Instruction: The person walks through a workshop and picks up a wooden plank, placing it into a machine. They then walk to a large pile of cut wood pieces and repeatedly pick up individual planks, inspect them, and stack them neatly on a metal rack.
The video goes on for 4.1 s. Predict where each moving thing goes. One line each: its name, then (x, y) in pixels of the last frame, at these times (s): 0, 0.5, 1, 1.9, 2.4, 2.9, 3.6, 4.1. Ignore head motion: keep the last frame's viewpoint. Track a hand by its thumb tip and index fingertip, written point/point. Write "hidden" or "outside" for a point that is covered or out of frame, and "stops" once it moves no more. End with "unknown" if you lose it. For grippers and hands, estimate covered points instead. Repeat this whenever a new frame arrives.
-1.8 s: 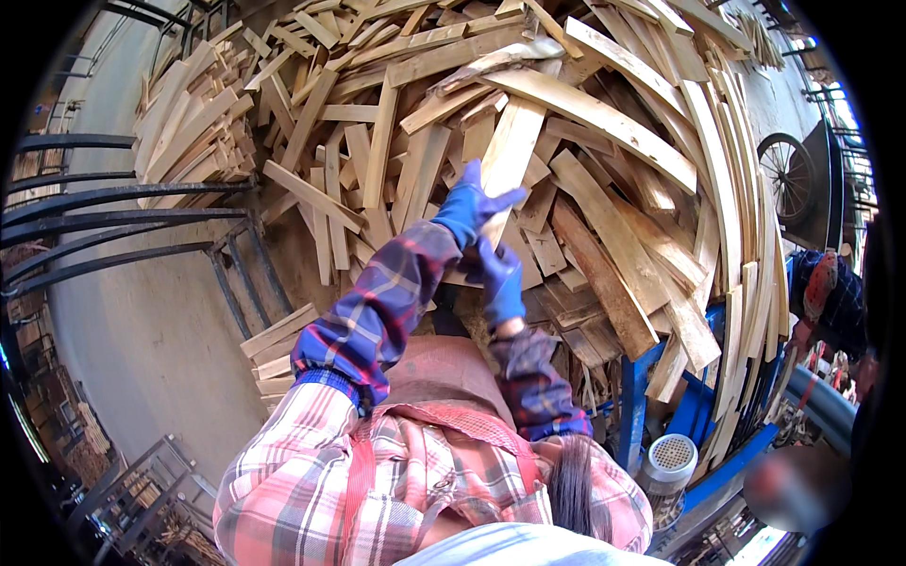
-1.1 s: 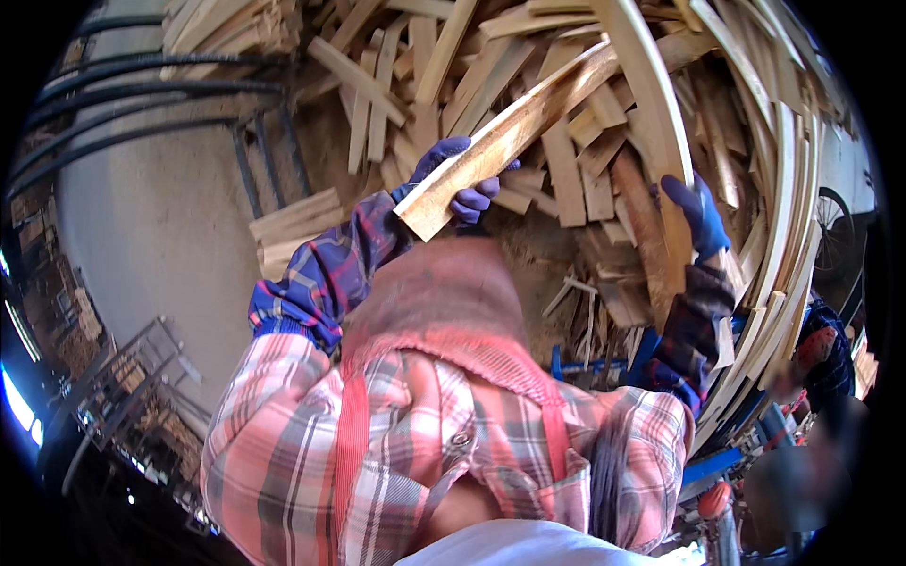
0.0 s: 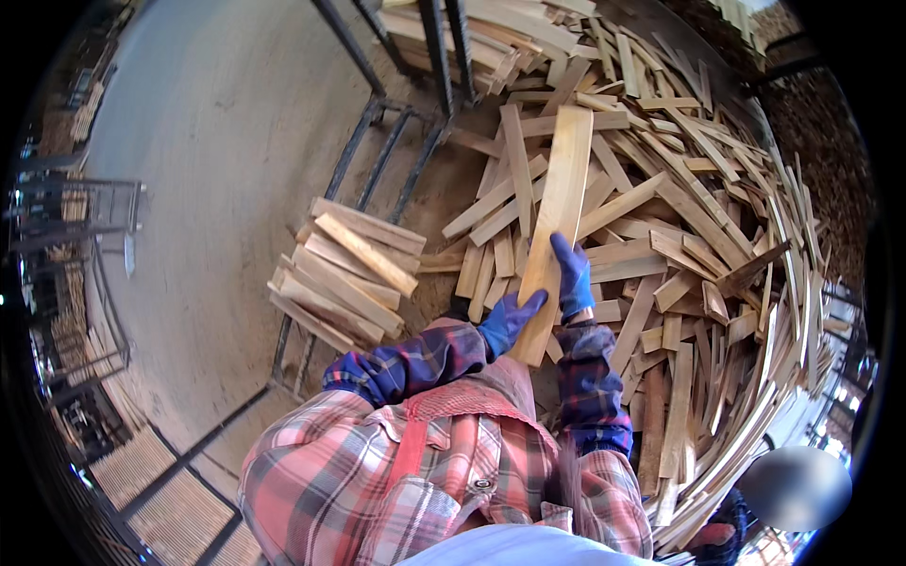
long yellowish plank: (555, 226) outside stops
dark bark-covered offcut: (755, 269) (755, 269) (728, 243) stops
pale tapered plank: hidden (685, 267) (685, 267) (685, 267) (687, 267) (596, 304) (543, 312) (419, 256)
mottled tan plank: hidden (726, 297) (726, 297) (726, 297) (720, 297) (675, 320) (522, 312) (442, 268)
left hand: (541, 293)/(539, 292) (512, 237)/(504, 242) (461, 281)/(457, 282) (512, 273)/(508, 279) (687, 288)/(670, 270) (568, 313)/(565, 320) (492, 348)/(492, 343) (419, 296)/(435, 307)
right hand: (556, 242)/(549, 235) (556, 309)/(548, 305) (698, 265)/(687, 267) (625, 406)/(627, 410) (714, 315)/(702, 311) (635, 348)/(621, 342) (682, 387)/(698, 385) (423, 327)/(441, 311)

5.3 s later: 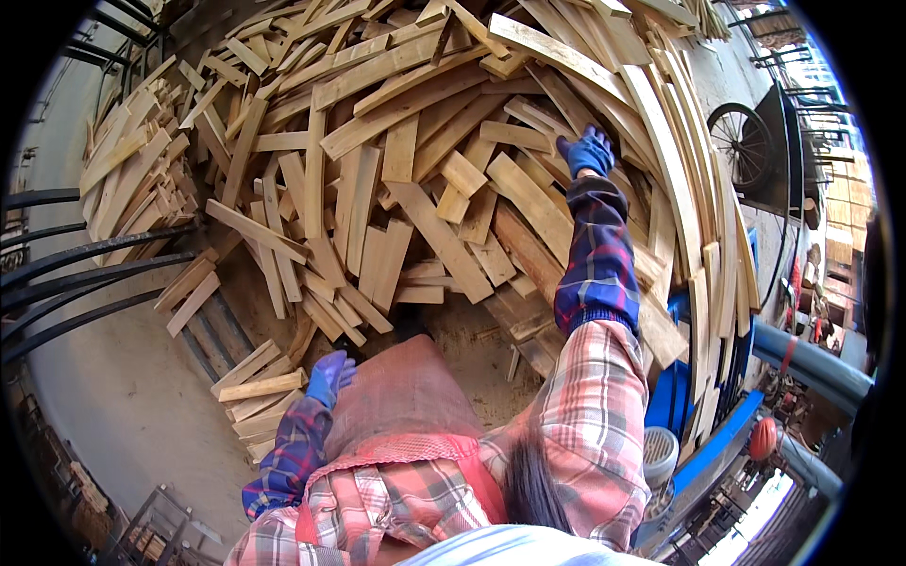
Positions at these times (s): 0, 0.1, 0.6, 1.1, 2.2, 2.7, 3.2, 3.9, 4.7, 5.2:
rough streaked plank: (541, 120) (541, 118) (511, 149) (418, 260) (324, 301) (195, 301) stops
golden plank: (613, 239) (613, 239) (613, 239) (610, 239) (335, 291) (192, 296) stops
long broad pale plank: (545, 212) (545, 212) (545, 212) (545, 212) (545, 212) (545, 212) (557, 244) (399, 303) (102, 217) hidden
reddish bark-faced plank: (531, 255) (531, 255) (531, 255) (531, 255) (531, 255) (531, 255) (531, 255) (531, 255) (532, 322) (300, 330)
left hand: (342, 351)/(345, 352) (346, 356)/(349, 358) (454, 212)/(460, 218) (422, 294)/(424, 276) (311, 310)/(327, 312) (325, 297)/(338, 299) (476, 284)/(480, 290) (411, 325)/(428, 319) (232, 204)/(253, 199) (318, 330)/(329, 322)
right hand: (561, 141)/(592, 127) (567, 136)/(600, 118) (496, 207)/(535, 204) (579, 246)/(609, 217) (329, 307)/(335, 308) (461, 272)/(489, 240) (560, 269)/(588, 238) (613, 300)/(638, 270) (563, 337)/(576, 327) (333, 374)/(327, 352)

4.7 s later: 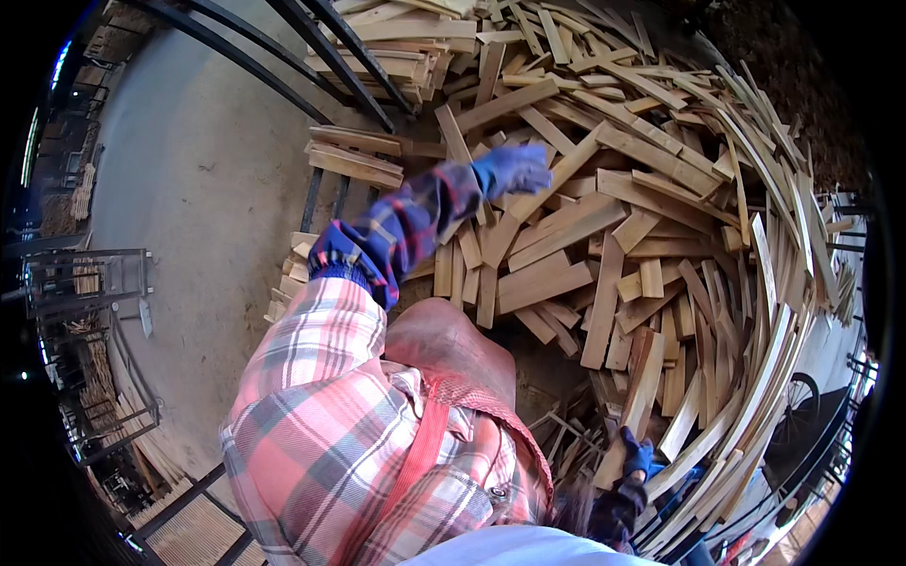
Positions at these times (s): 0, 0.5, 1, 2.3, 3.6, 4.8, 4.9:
reddish bark-faced plank: (633, 403) (470, 272) (349, 139) hidden hidden hidden hidden
short pale plank: hidden hidden hidden (648, 338) (408, 206) (353, 156) (353, 156)
wide pale plank: hidden hidden (690, 402) (690, 402) (356, 212) (411, 183) (411, 183)
left hand: (535, 147)/(542, 157) (490, 285)/(493, 286) (416, 223)/(422, 233) (640, 347)/(627, 359) (382, 199)/(397, 200) (573, 330)/(569, 329) (581, 336)/(576, 334)
right hand: (626, 431)/(633, 431) (482, 327)/(488, 307) (489, 316)/(521, 305) (639, 381)/(651, 397) (473, 287)/(474, 287) (634, 395)/(647, 399) (624, 392)/(636, 396)

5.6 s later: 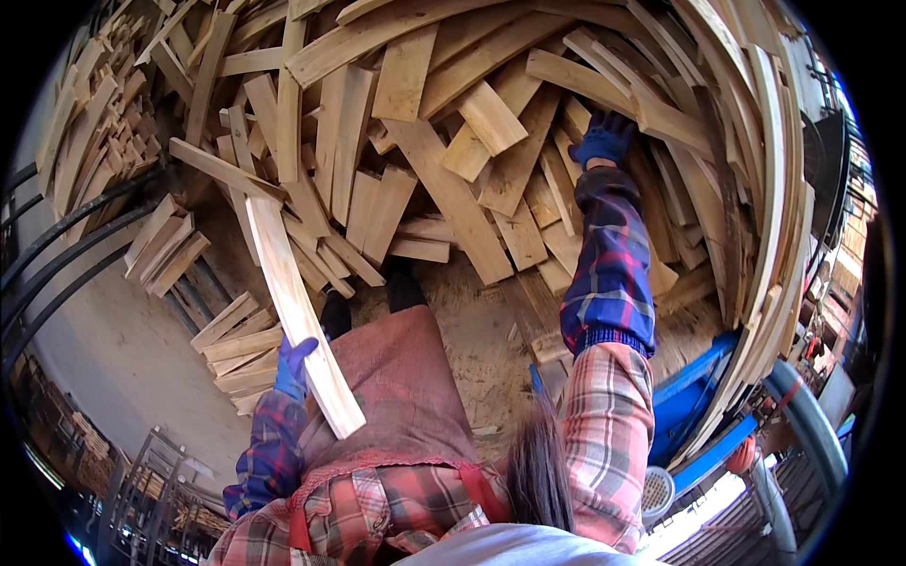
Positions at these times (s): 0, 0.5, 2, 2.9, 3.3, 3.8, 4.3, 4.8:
whitish plank: (302, 311) (327, 290) (326, 275) (304, 256) (351, 278) (444, 293) (445, 295) (419, 312)
narrow dark slat: hidden hidden (675, 158) (664, 130) (664, 130) hidden hidden hidden
smooth cream plank: hidden hidden hidden hidden (374, 247) (487, 262) (484, 261) (469, 262)
long smooth beige plank: hidden hidden hidden (730, 267) (730, 267) (730, 267) (642, 154) (506, 78)
short yellowish slat: hidden hidden hidden hidden hidden (630, 233) (615, 264) hidden
left hand: (314, 340)/(310, 322) (322, 335)/(323, 312) (329, 318)/(337, 299) (293, 323)/(299, 293) (379, 337)/(387, 294) (509, 300)/(509, 292) (503, 286)/(494, 271) (486, 290)/(478, 266)
right hand: (576, 147)/(602, 110) (562, 226)/(611, 203) (685, 232)/(692, 229) (665, 284)/(668, 274) (656, 248)/(690, 230) (630, 242)/(662, 222) (594, 279)/(611, 286) (687, 208)/(718, 193)

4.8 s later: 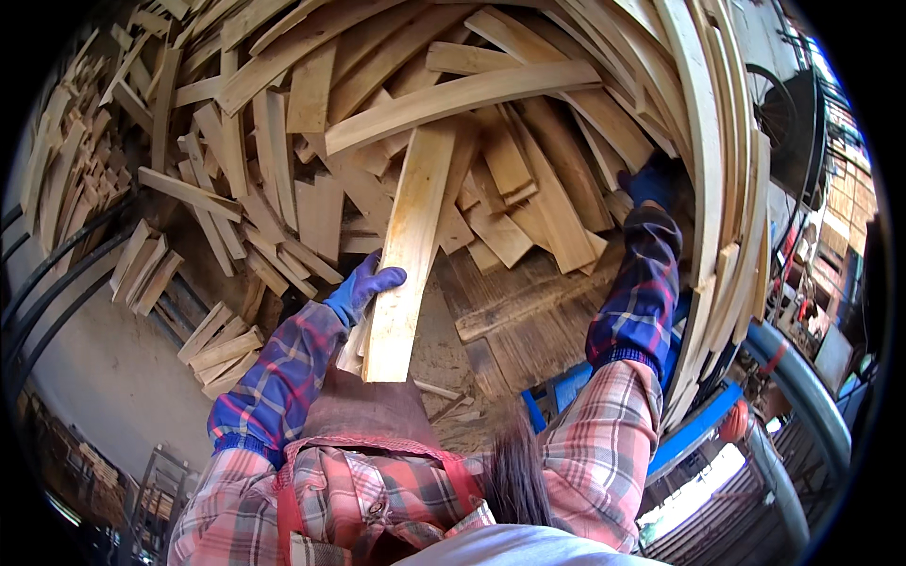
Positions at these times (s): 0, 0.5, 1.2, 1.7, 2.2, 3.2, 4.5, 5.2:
whitish plank: (365, 304) (395, 294) (388, 265) (378, 289) (200, 282) (115, 298) hidden hidden
smooth cream plank: (409, 252) (423, 243) (408, 232) (394, 269) (195, 267) (119, 302) hidden hidden
honey-coloured plank: (580, 92) (441, 199) (413, 208) (384, 252) (188, 253) (123, 304) hidden hidden
thin tan plank: hidden (666, 210) (631, 169) (566, 350) (122, 306) (133, 315) hidden hidden
narrow whitish plank: hidden hidden hidden hidden hidden hidden (316, 307) (275, 331)
narrow light plank: hidden hidden hidden hidden hidden hidden (487, 119) (264, 296)
left hand: (400, 275)/(400, 254) (426, 267)/(406, 233) (393, 261)/(395, 236) (335, 310)/(374, 304) (150, 320)/(172, 290) (268, 329)/(265, 314) (318, 278)/(338, 277) (281, 327)/(295, 314)
right hand: (623, 171)/(657, 151) (399, 339)/(477, 298) (635, 209)/(654, 194) (556, 408)/(559, 388) (165, 380)/(159, 326) (346, 302)/(359, 292) (528, 141)/(528, 108) (246, 279)/(264, 267)

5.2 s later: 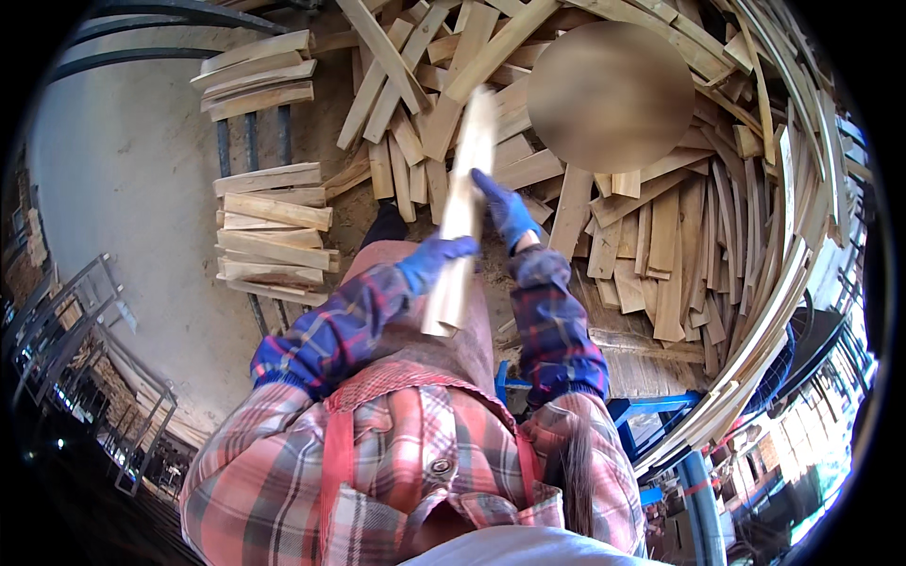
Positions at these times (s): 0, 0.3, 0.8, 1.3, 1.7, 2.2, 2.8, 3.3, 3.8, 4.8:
narrow whitish plank: (446, 241) (382, 235) (395, 243) (406, 203) hidden hidden hidden hidden hidden hidden
narrow light plank: (466, 205) (393, 227) (402, 230) (412, 195) (396, 208) (377, 224) hidden hidden hidden hidden
yellow plank with knot: hidden (509, 106) (491, 113) (435, 176) (396, 195) (387, 214) (380, 192) hidden hidden hidden
greyish pale plank: hidden (565, 101) (565, 101) (565, 101) (502, 124) (401, 207) (356, 201) (359, 207) (348, 207) hidden
long pinkish-beige plank: hidden (484, 160) (484, 160) (484, 160) (484, 160) (484, 160) (475, 174) (452, 224) (369, 218) (357, 209)
flat beige plank: hidden hidden hidden hidden hidden hidden hidden hidden (408, 163) (392, 93)
left hand: (473, 245)/(471, 240) (392, 238)/(404, 252) (401, 239)/(423, 251) (406, 209)/(418, 208) (389, 213)/(395, 208) (379, 219)/(389, 224) (359, 217)/(376, 235) (374, 223)/(379, 234) (361, 228)/(370, 229) (354, 226)/(365, 231)
right hand: (474, 182)/(477, 182) (503, 119)/(521, 104) (526, 98)/(531, 81) (447, 233)/(458, 223) (546, 106)/(536, 98) (410, 239)/(415, 238) (513, 163)/(516, 152) (475, 286)/(490, 298) (365, 262)/(379, 249) (368, 123)/(405, 101)

